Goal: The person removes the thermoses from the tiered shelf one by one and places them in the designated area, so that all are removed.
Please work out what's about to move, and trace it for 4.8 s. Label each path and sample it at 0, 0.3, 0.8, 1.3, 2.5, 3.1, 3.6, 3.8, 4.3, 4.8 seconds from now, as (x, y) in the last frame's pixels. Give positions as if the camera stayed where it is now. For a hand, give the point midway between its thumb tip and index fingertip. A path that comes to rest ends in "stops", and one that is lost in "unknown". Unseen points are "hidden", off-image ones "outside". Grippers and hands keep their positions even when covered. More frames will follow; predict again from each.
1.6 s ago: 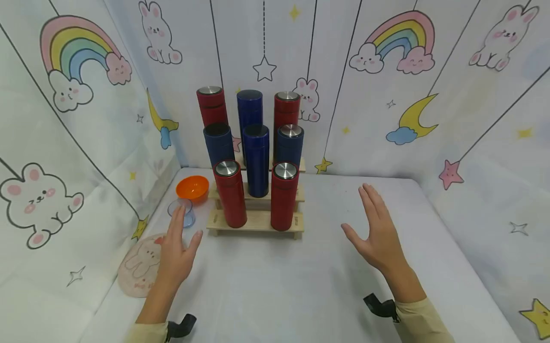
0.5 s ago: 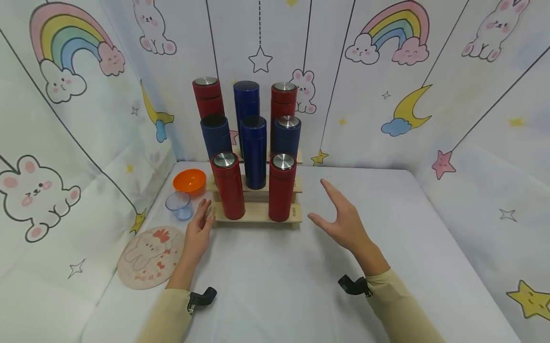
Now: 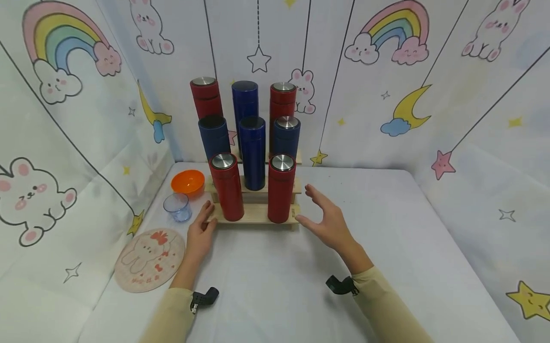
red thermos with steel lid: (280, 190) (280, 190) (280, 190) (280, 189) (285, 189) (300, 186) (313, 182) (317, 181) (324, 176) (325, 169)
right hand: (304, 202) (300, 201) (292, 200) (284, 197) (286, 196) (301, 193) (313, 191) (317, 190) (324, 184) (326, 176)

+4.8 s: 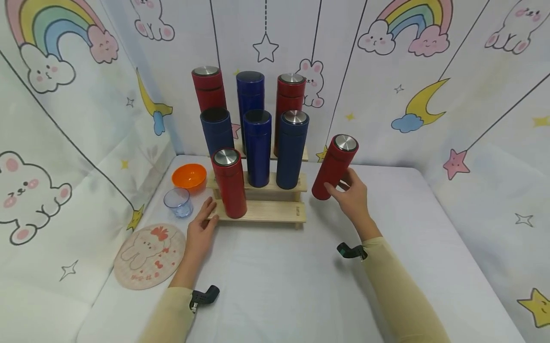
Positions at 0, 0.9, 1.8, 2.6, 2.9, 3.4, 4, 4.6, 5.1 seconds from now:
right hand: (334, 175) (328, 174) (323, 174) (334, 173) (336, 173) (323, 170) (305, 166) (299, 160) (294, 158)

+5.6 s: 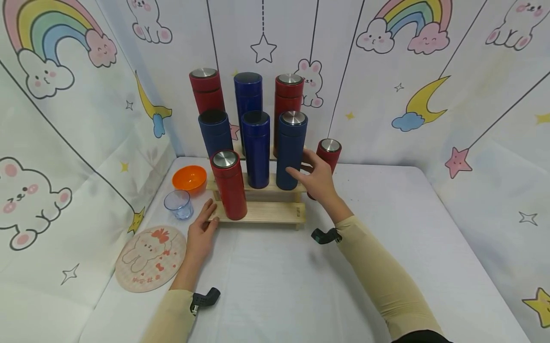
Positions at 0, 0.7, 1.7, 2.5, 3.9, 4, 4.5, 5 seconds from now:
blue thermos with steel lid: (290, 151) (291, 152) (302, 152) (313, 154) (343, 155) (347, 154) (359, 155) (363, 159)
right hand: (293, 158) (294, 160) (303, 161) (315, 164) (344, 163) (347, 163) (358, 164) (362, 167)

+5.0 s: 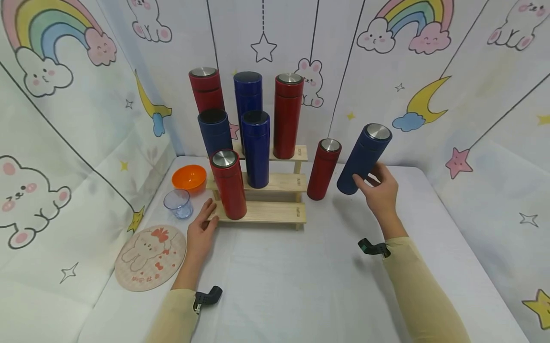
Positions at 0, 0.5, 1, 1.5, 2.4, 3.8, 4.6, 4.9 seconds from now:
blue thermos with steel lid: (363, 159) (360, 162) (354, 166) (352, 170) stops
right hand: (363, 167) (361, 170) (356, 173) (354, 176) (353, 179) (364, 174) (364, 171) (358, 169)

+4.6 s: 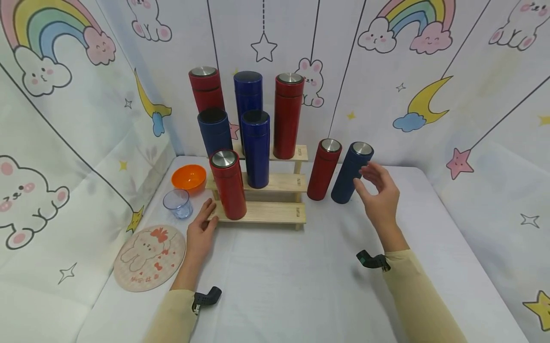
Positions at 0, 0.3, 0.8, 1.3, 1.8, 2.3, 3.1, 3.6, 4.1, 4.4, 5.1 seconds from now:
right hand: (365, 172) (358, 170) (340, 168) (307, 172) (282, 184) (262, 189) (243, 190) (236, 189) (233, 188) (233, 188) (240, 189)

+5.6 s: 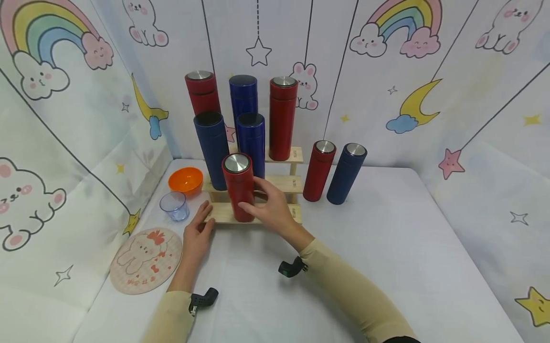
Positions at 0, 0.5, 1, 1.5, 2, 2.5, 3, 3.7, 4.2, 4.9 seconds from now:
red thermos with steel lid: (240, 188) (250, 187) (264, 185) (272, 186) (281, 182) (292, 181) (297, 181) (306, 181) (317, 180) (329, 178)
right hand: (243, 191) (253, 190) (266, 189) (275, 188) (284, 186) (296, 186) (301, 184) (311, 185) (320, 183) (334, 182)

